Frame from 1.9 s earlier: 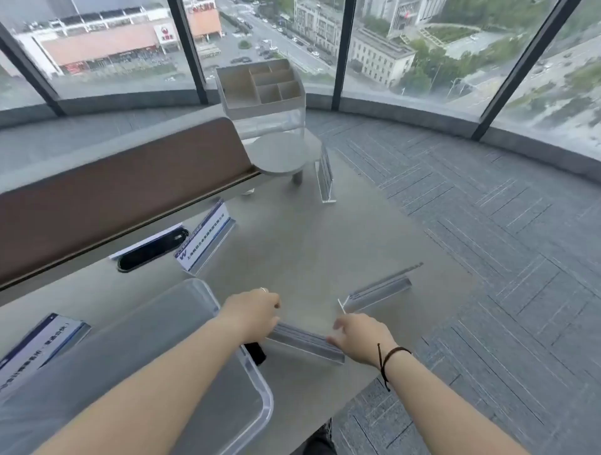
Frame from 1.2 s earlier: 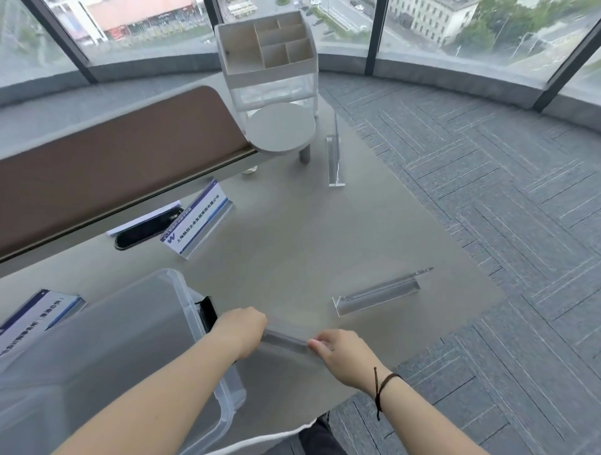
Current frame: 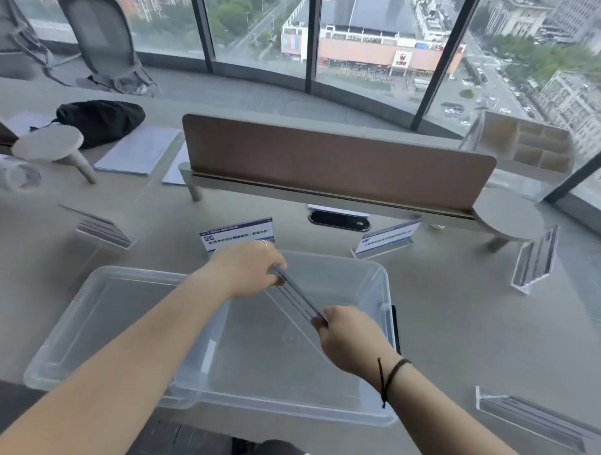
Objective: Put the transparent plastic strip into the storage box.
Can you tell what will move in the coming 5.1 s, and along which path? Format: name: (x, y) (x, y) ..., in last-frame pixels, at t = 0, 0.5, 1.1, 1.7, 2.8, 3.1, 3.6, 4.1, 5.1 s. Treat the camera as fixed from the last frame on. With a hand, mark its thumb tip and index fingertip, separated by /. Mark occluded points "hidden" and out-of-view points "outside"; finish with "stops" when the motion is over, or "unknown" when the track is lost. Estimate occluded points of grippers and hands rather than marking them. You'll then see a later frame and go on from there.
clear acrylic name card holder: (298, 296) (264, 322) (239, 321) (229, 319) hidden hidden (227, 322) stops
clear acrylic name card holder: (537, 418) (537, 418) (537, 418) (537, 418) (531, 420) (517, 416) (522, 416) (525, 356) (287, 338)
left hand: (283, 278)/(288, 267) (215, 287)/(220, 262) (203, 282)/(212, 259) (205, 283)/(210, 262) (535, 412)/(521, 393) (513, 397)/(515, 406) (526, 397)/(516, 400) (529, 349)/(509, 353) (252, 359)/(252, 369)
right hand: (315, 316)/(331, 336) (268, 339)/(274, 351) (221, 346)/(228, 334) (204, 346)/(227, 334) (593, 440)/(584, 407) (588, 433)/(576, 431) (594, 432)/(591, 435) (585, 369)/outside (291, 319)/(295, 310)

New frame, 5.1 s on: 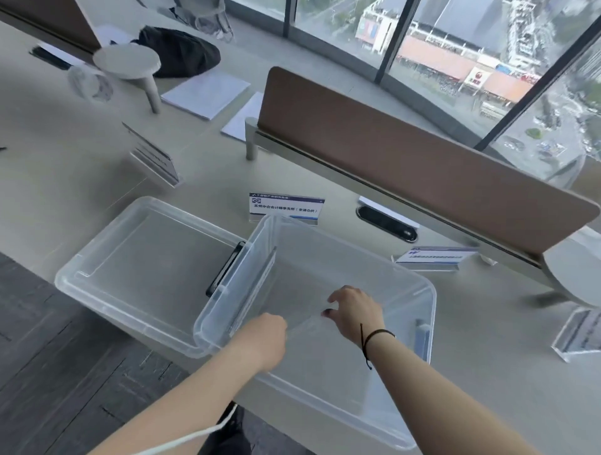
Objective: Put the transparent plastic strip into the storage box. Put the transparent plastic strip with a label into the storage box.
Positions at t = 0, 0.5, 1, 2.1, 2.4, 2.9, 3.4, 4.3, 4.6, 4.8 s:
clear acrylic name card holder: (308, 324) (303, 316) (285, 307) (274, 302) stops
acrylic holder with blue-logo label: (285, 208) (285, 208) (285, 208) (285, 208) (285, 208) (285, 208) (288, 217) (297, 201) (320, 206) (334, 234)
left hand: (277, 334)/(274, 345) (276, 295)/(272, 300) (243, 261)/(257, 239) (243, 262)/(259, 239) (256, 265)/(257, 237) (249, 209)/(253, 214) (259, 201)/(264, 189) (263, 177)/(265, 181) (284, 194)/(287, 197) (304, 233)/(300, 237)
right hand: (324, 308)/(328, 300) (304, 305)/(325, 303) (277, 305)/(295, 294) (257, 305)/(285, 293) (283, 277)/(295, 268) (317, 217)/(315, 221) (306, 211)/(307, 193) (322, 187)/(330, 192) (351, 196)/(363, 198) (369, 225)/(378, 217)

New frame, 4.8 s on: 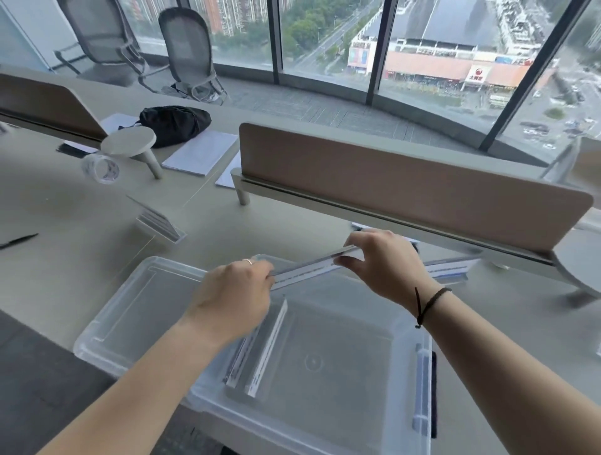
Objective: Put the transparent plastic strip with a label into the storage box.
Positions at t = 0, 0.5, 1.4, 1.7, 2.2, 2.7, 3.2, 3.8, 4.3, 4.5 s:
acrylic holder with blue-logo label: (312, 268) (321, 366) (313, 359) (303, 355) (291, 350) (289, 349) (287, 355) stops
left hand: (267, 276)/(266, 280) (295, 378)/(278, 386) (268, 346)/(267, 324) (268, 341)/(266, 323) (269, 341)/(267, 322) (272, 343)/(269, 320) (271, 310)/(271, 296) (203, 280)/(209, 282) (125, 216)/(130, 212) (125, 203)/(127, 191)
right hand: (333, 257)/(344, 247) (343, 342)/(349, 331) (308, 353)/(330, 330) (296, 349)/(314, 325) (287, 341)/(301, 319) (285, 340)/(300, 320) (301, 327)/(301, 335) (248, 292)/(246, 298) (164, 217)/(172, 216) (156, 212)/(168, 207)

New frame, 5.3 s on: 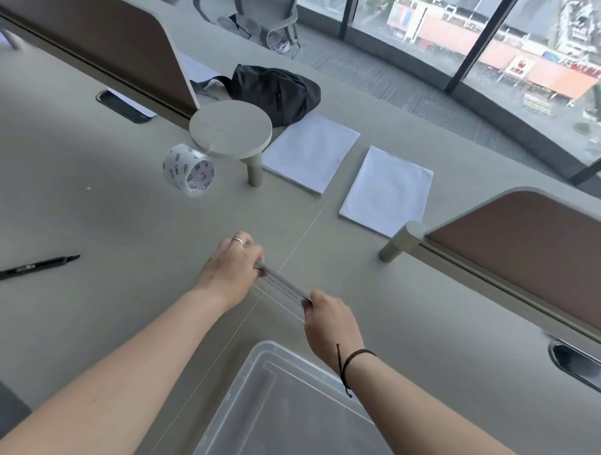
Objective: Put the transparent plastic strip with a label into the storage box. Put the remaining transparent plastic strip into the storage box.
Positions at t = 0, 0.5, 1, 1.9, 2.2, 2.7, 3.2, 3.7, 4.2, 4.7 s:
clear acrylic holder with printed label: (281, 286) (371, 328) outside outside outside outside outside outside outside outside
left hand: (265, 266)/(258, 262) (376, 318)/(364, 305) outside outside outside outside outside outside outside outside
right hand: (308, 299)/(315, 313) (429, 381)/(454, 410) outside outside outside outside outside outside outside outside

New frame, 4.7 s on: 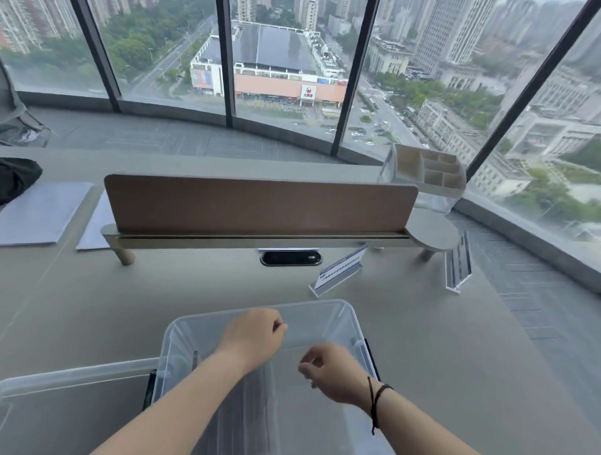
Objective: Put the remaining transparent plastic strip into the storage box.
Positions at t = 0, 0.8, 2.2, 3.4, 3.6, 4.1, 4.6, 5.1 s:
acrylic holder with W-logo label: (338, 271) (344, 267) (366, 265) (313, 385) (307, 394) (289, 401) stops
left hand: (284, 321)/(278, 331) (346, 268)/(339, 248) (354, 255)/(351, 258) (271, 377)/(269, 339) (267, 396)/(259, 350) (270, 404)/(258, 354) stops
right hand: (301, 368)/(302, 374) (368, 260)/(364, 243) (393, 257)/(394, 265) (316, 367)/(327, 387) (311, 383)/(314, 399) (287, 401)/(289, 415) (284, 399)/(291, 388) (283, 399)/(291, 382)

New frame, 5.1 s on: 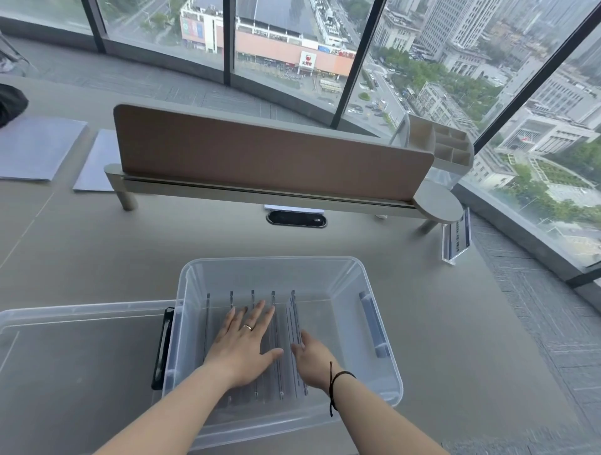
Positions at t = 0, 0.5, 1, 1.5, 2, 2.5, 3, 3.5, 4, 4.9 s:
clear acrylic holder with printed label: (456, 236) (456, 236) (456, 236) (456, 236) (456, 236) (460, 234) (465, 271) (462, 283) (454, 283) (375, 257)
left hand: (281, 344)/(270, 302) (280, 345)/(269, 303) (286, 330)/(274, 298) (390, 263)/(385, 258) (437, 256)/(433, 254) (444, 241)/(440, 238) (468, 255)/(466, 238) (451, 267)/(450, 272) (449, 272)/(441, 277) (389, 260)/(365, 277)
right hand: (293, 343)/(299, 330) (311, 335)/(314, 325) (326, 334)/(323, 333) (400, 281)/(391, 283) (475, 250)/(472, 256) (477, 251)/(473, 250) (500, 283)/(494, 284) (500, 282)/(493, 282) (483, 278)/(485, 281) (404, 239)/(403, 232)

